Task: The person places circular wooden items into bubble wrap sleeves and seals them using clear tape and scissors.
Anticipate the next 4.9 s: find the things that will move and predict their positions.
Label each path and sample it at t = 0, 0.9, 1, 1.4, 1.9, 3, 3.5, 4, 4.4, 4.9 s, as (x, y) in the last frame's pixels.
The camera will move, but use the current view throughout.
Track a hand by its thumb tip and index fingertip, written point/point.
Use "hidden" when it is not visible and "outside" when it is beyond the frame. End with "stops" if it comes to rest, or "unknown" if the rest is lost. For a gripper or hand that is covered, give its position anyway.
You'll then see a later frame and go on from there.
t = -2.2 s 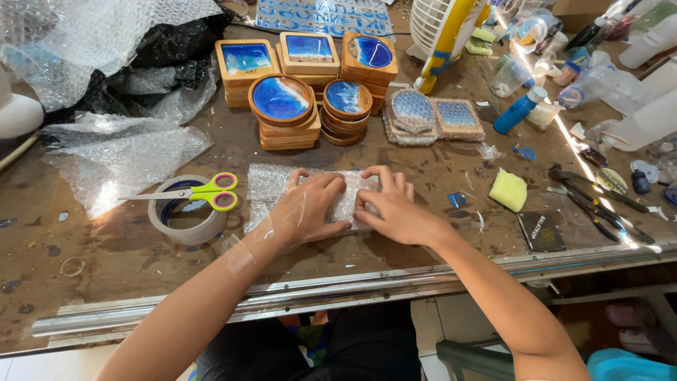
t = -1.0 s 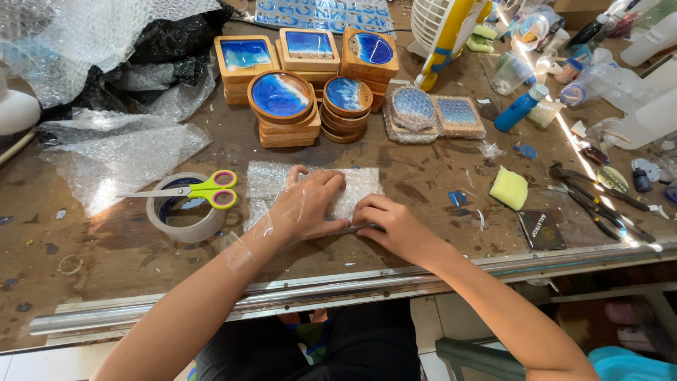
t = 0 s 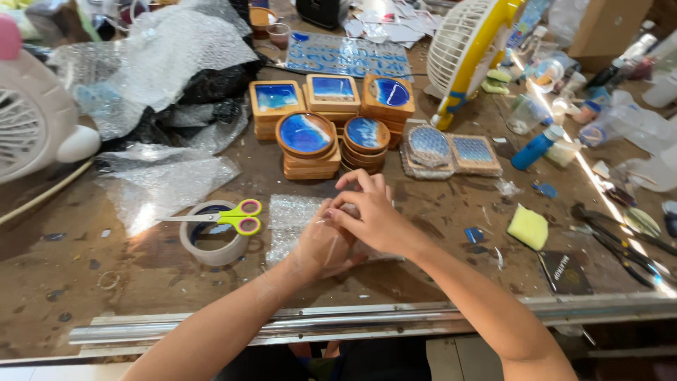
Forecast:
bubble wrap sleeve with wooden coaster: (333, 229) (331, 231) (331, 230) (338, 230) (340, 229) (341, 234) (342, 234) (381, 178) (375, 200) (368, 209)
strip of clear tape: (325, 216) (320, 226) (340, 210) (365, 197) (359, 206) (360, 202) (360, 206) hidden hidden hidden
left hand: (370, 257)/(358, 230) (365, 259)/(354, 239) (365, 258)/(355, 239) (365, 259)/(357, 226) (364, 256)/(357, 226) (365, 260)/(358, 231) (365, 260)/(360, 230) (361, 215)/(340, 166) (356, 212)/(353, 193) (339, 205)/(317, 163)
right hand: (329, 216)/(334, 215) (316, 219)/(329, 217) (340, 204)/(340, 206) (363, 194)/(369, 182) (356, 208)/(363, 194) (360, 201)/(372, 184) (362, 204)/(361, 209) (410, 163)/(398, 154) (406, 205)/(405, 175) (394, 225)/(385, 204)

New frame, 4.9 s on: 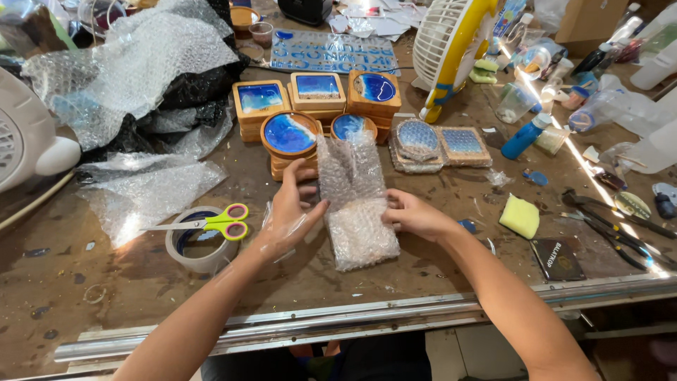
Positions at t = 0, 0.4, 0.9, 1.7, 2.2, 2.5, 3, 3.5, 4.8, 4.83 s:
bubble wrap sleeve with wooden coaster: (357, 206) (357, 210) (350, 172) (351, 168) (350, 169) (352, 182) (352, 207) (354, 224) (344, 229) (345, 228)
left hand: (325, 205)/(302, 163) (337, 212)/(318, 185) (335, 170)/(313, 151) (356, 180)/(332, 151) (349, 181)/(332, 159) (351, 184)/(338, 166) (348, 192)/(341, 171) (342, 204)/(350, 186) (350, 263)/(361, 250) (348, 265)/(360, 251)
right hand: (384, 221)/(374, 201) (382, 226)/(369, 193) (364, 176)/(360, 163) (354, 171)/(368, 157) (349, 190)/(357, 169) (348, 188)/(353, 174) (350, 198)/(354, 185) (368, 210)/(370, 192) (353, 230)/(348, 230) (352, 231)/(347, 231)

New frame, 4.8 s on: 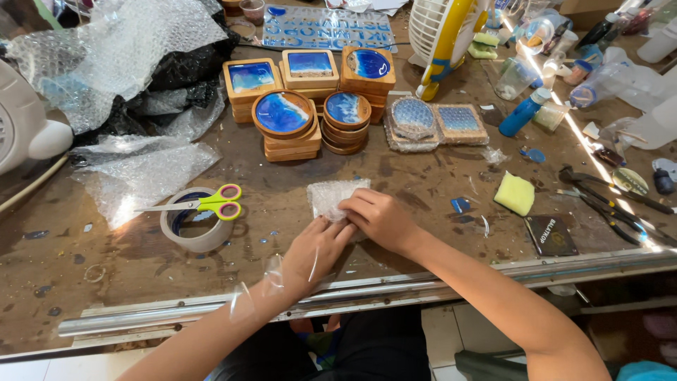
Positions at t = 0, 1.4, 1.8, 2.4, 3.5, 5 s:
bubble wrap sleeve with wooden coaster: (340, 207) (343, 200) (342, 200) (345, 200) (345, 199) (349, 192)
left hand: (344, 244)/(356, 229) (319, 150)/(310, 128) (325, 133)/(339, 126) (335, 179)/(332, 175) (333, 181)/(327, 174) (334, 196)/(335, 192)
right hand: (347, 209)/(341, 210) (348, 145)/(356, 134) (340, 172)/(350, 164) (350, 165)/(361, 156) (370, 186)/(357, 189) (357, 168)/(358, 156)

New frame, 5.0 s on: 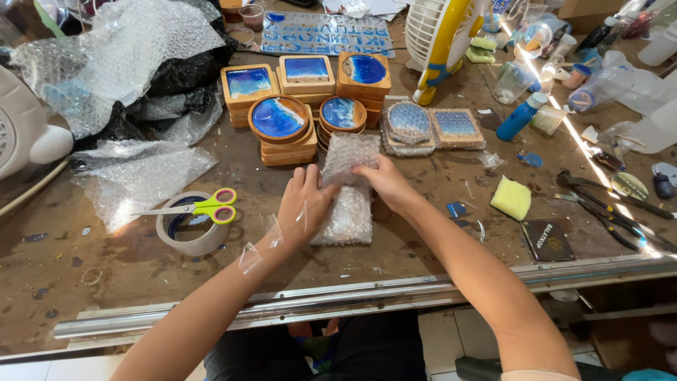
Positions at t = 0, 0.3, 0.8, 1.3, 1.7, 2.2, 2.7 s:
bubble wrap sleeve with wooden coaster: (345, 196) (343, 205) (340, 221) (340, 221) (341, 220) (345, 221) (332, 197)
left hand: (329, 200)/(330, 196) (330, 201)/(310, 162) (332, 202)/(333, 192) (324, 215)/(330, 209) (321, 248)/(336, 225) (328, 243)/(336, 231) (343, 230)/(343, 212)
right hand: (352, 172)/(354, 160) (348, 192)/(351, 179) (351, 215)/(355, 207) (360, 206)/(353, 209) (361, 230)/(359, 229) (360, 260)/(360, 248) (359, 217)/(370, 222)

